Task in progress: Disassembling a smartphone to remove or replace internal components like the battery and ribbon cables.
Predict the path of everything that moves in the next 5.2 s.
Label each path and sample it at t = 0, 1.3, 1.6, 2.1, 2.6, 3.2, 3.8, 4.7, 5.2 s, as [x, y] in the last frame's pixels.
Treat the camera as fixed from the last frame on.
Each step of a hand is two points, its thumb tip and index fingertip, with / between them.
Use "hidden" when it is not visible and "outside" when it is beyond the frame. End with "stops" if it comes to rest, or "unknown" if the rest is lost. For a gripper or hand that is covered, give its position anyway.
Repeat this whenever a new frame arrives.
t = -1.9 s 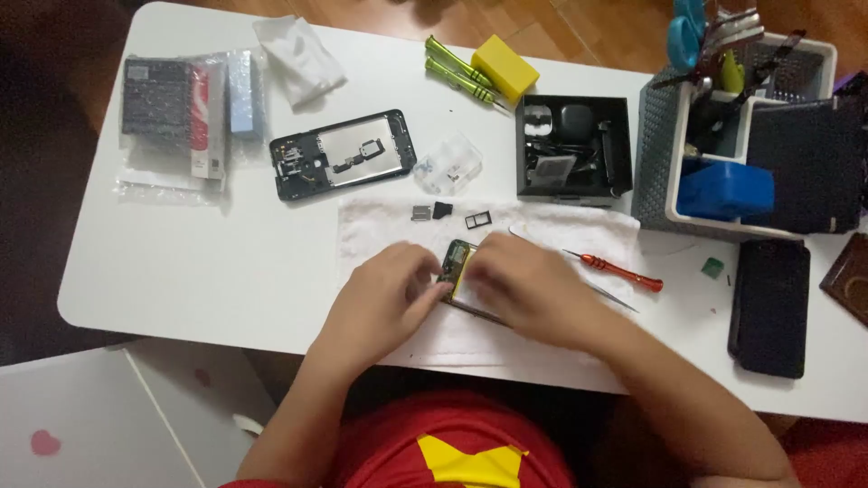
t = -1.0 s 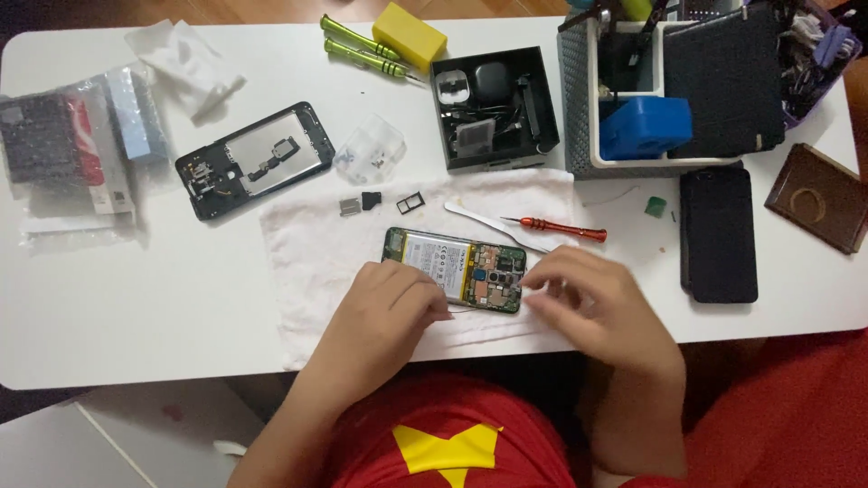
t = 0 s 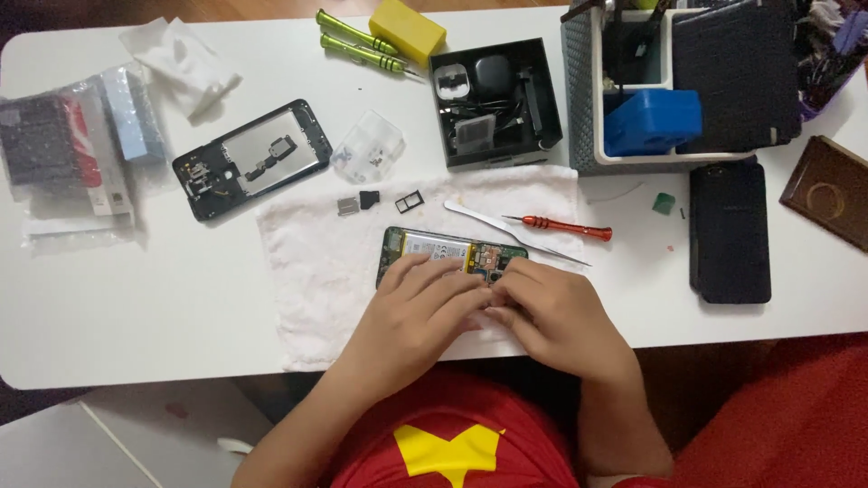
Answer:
opened smartphone chassis: [452, 267] [452, 269] [453, 268] [452, 268] [451, 269] [447, 272] [448, 274] [464, 274] [468, 274]
thin antenna cable: hidden hidden hidden hidden hidden [480, 307] [321, 240] [317, 253] [317, 253]
left hand: [482, 317]/[486, 294] [481, 302]/[482, 302] [478, 304]/[481, 304] [479, 300]/[480, 304] [476, 303]/[479, 305] [469, 300]/[474, 299] [319, 240]/[320, 240] [456, 311]/[460, 248] [451, 314]/[457, 243]
right hand: [492, 307]/[497, 307] [503, 310]/[501, 300] [501, 310]/[503, 303] [504, 307]/[510, 309] [503, 304]/[513, 306] [503, 301]/[508, 300] [509, 263]/[500, 258] [500, 312]/[509, 272] [499, 315]/[508, 273]

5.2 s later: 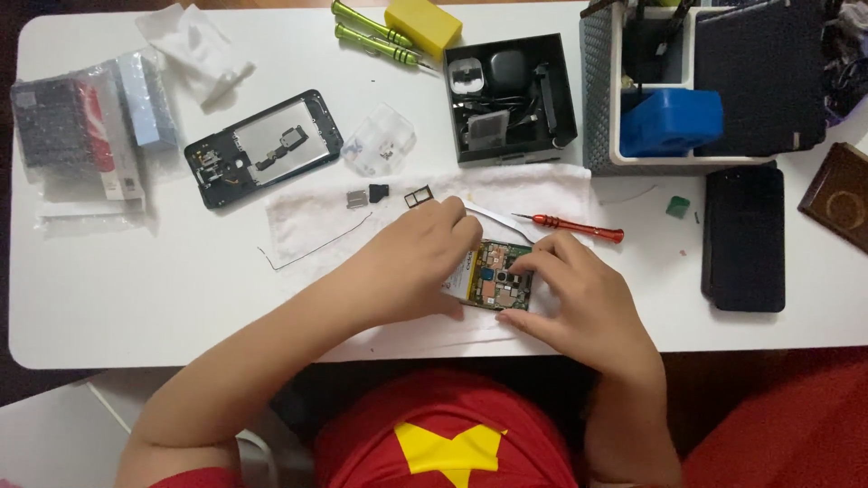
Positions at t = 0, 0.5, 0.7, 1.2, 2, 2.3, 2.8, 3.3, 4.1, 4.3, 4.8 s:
opened smartphone chassis: [475, 272] [476, 273] [481, 272] [479, 274] [484, 283] [485, 284] [486, 285] [457, 267] stops
left hand: [456, 312]/[465, 241] [471, 297]/[482, 293] [484, 296]/[487, 289] [472, 291]/[482, 297] [475, 288]/[486, 287] [479, 288]/[478, 286] [487, 286]/[486, 288] [378, 213]/[441, 216] [442, 310]/[435, 232] [452, 311]/[437, 233] [451, 309]/[440, 231]
right hand: [505, 315]/[515, 273] [505, 311]/[508, 270] [505, 309]/[511, 271] [508, 302]/[511, 268] [506, 302]/[510, 271] [508, 305]/[512, 271] [503, 307]/[516, 272] [501, 309]/[512, 276] [504, 302]/[510, 272] [496, 299]/[505, 276] [477, 292]/[480, 289]

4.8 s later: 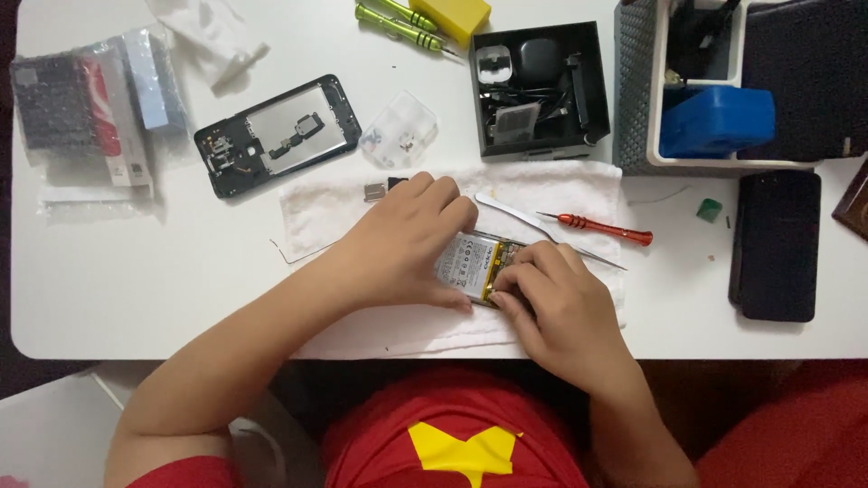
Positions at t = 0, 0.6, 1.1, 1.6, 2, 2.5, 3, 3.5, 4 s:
opened smartphone chassis: [477, 267] [477, 269] [481, 272] [486, 275] [491, 275] [493, 278] [491, 276] [490, 278] [475, 275]
silver phone battery with yellow edges: [467, 264] [467, 264] [467, 264] [467, 264] [467, 264] [467, 264] [467, 264] [492, 278] [469, 275]
left hand: [469, 310]/[460, 228] [493, 299]/[466, 237] [493, 312]/[476, 245] [501, 309]/[487, 247] [487, 315]/[491, 245] [490, 323]/[493, 242] [488, 324]/[491, 243] [488, 323]/[493, 248] [467, 252]/[463, 246]
right hand: [497, 293]/[500, 290] [491, 299]/[500, 292] [495, 297]/[498, 296] [497, 300]/[501, 299] [506, 291]/[506, 291] [519, 268]/[511, 262] [510, 282]/[509, 273] [514, 287]/[521, 276] [516, 288]/[513, 277]

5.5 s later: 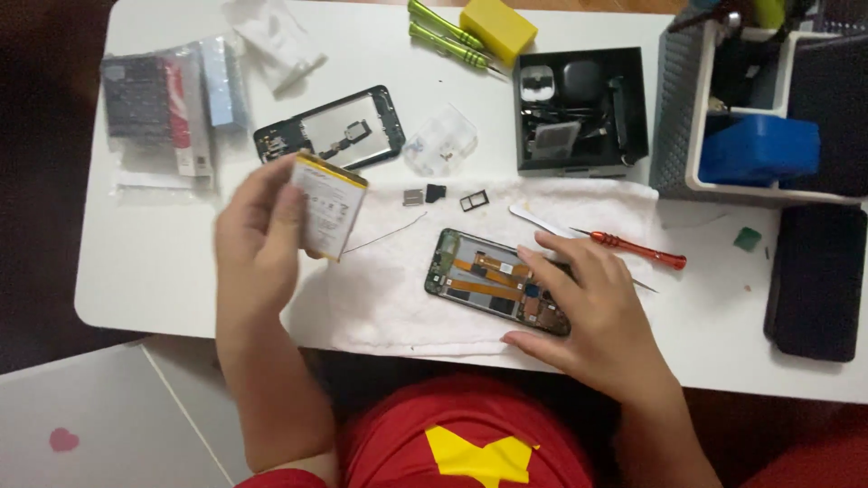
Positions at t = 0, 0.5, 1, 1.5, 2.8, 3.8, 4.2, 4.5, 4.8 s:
opened smartphone chassis: [499, 282] [496, 278] [495, 279] [483, 300] [508, 282] [516, 261] stops
silver phone battery with yellow edges: [327, 206] [359, 258] [364, 274] [343, 249] [357, 219] stops
thin antenna cable: [380, 237] [380, 237] [380, 237] [336, 189] [409, 176] stops
left hand: [292, 187]/[300, 160] [366, 295]/[364, 227] [366, 313]/[375, 234] [351, 286]/[346, 209] [473, 314]/[488, 236] [507, 306]/[524, 253] [515, 308]/[520, 257] [514, 300]/[520, 250] [514, 300]/[523, 250]
right hand: [510, 333]/[523, 254] [511, 325]/[520, 266] [507, 329]/[515, 263] [402, 191]/[407, 190] [533, 276]/[536, 266] [588, 253]/[591, 249] [581, 249]/[579, 243] [559, 253]/[555, 249] [555, 243]/[554, 234]

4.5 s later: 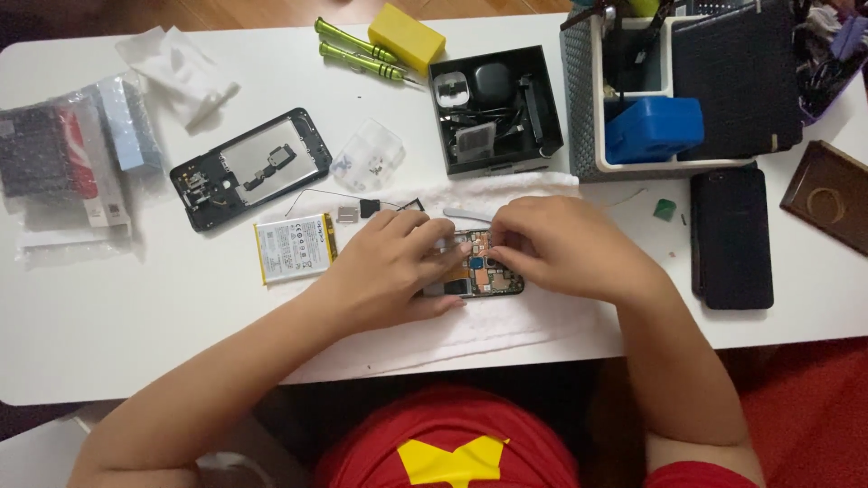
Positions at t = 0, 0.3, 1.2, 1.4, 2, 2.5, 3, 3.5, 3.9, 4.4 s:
small blue sensor with flex cable: [476, 263] [476, 263] [476, 263] [476, 263] [476, 263] [476, 263] [476, 263] [468, 254] [414, 220] [429, 224]
left hand: [462, 302]/[461, 252] [462, 302]/[463, 252] [480, 294]/[455, 263] [475, 298]/[457, 259] [473, 298]/[457, 257] [474, 297]/[458, 258] [472, 297]/[458, 257] [470, 281]/[462, 250] [392, 220]/[401, 221] [405, 232]/[419, 227]
right hand: [496, 250]/[493, 246] [491, 240]/[488, 233] [482, 237]/[482, 237] [482, 232]/[482, 236] [482, 230]/[483, 236] [484, 229]/[484, 236] [486, 246]/[483, 234] [485, 248]/[487, 245] [488, 214]/[479, 199] [544, 223]/[526, 220]

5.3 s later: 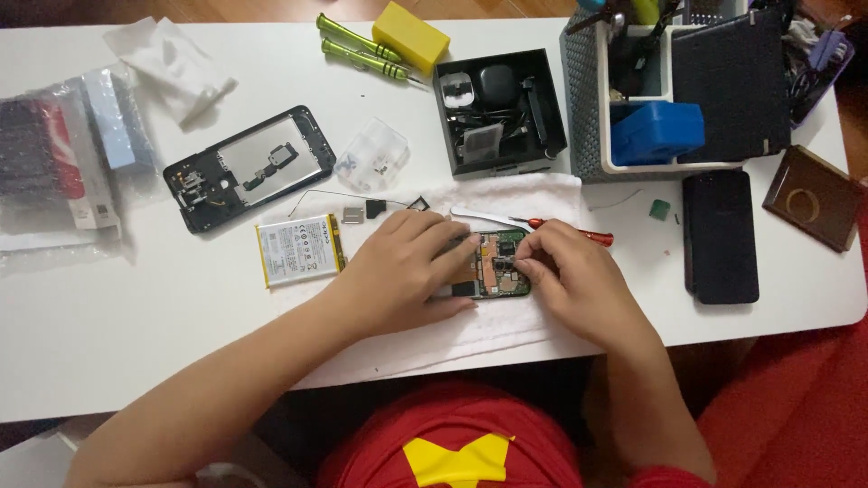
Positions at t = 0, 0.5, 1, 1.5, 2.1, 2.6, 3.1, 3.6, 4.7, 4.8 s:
opened smartphone chassis: [464, 266] [459, 265] [470, 266] [458, 270] [462, 266] [459, 266] [467, 268] [477, 277] stops
small camera module: [503, 262] [503, 264] [504, 266] [397, 230] stops
left hand: [469, 302]/[477, 241] [490, 275]/[502, 252] [500, 268]/[501, 264] [390, 235]/[393, 230] [498, 272]/[507, 262] [499, 273]/[510, 265] [489, 271]/[526, 254] [485, 272]/[532, 249] [505, 261]/[512, 260] [502, 247]/[513, 246]
right hand: [525, 261]/[519, 258] [517, 262]/[510, 261] [540, 262]/[531, 252] [532, 267]/[520, 259] [528, 268]/[526, 271] [543, 257]/[542, 261] [548, 261]/[543, 261] [554, 256]/[550, 257] [548, 262]/[544, 260] [547, 263]/[543, 259]

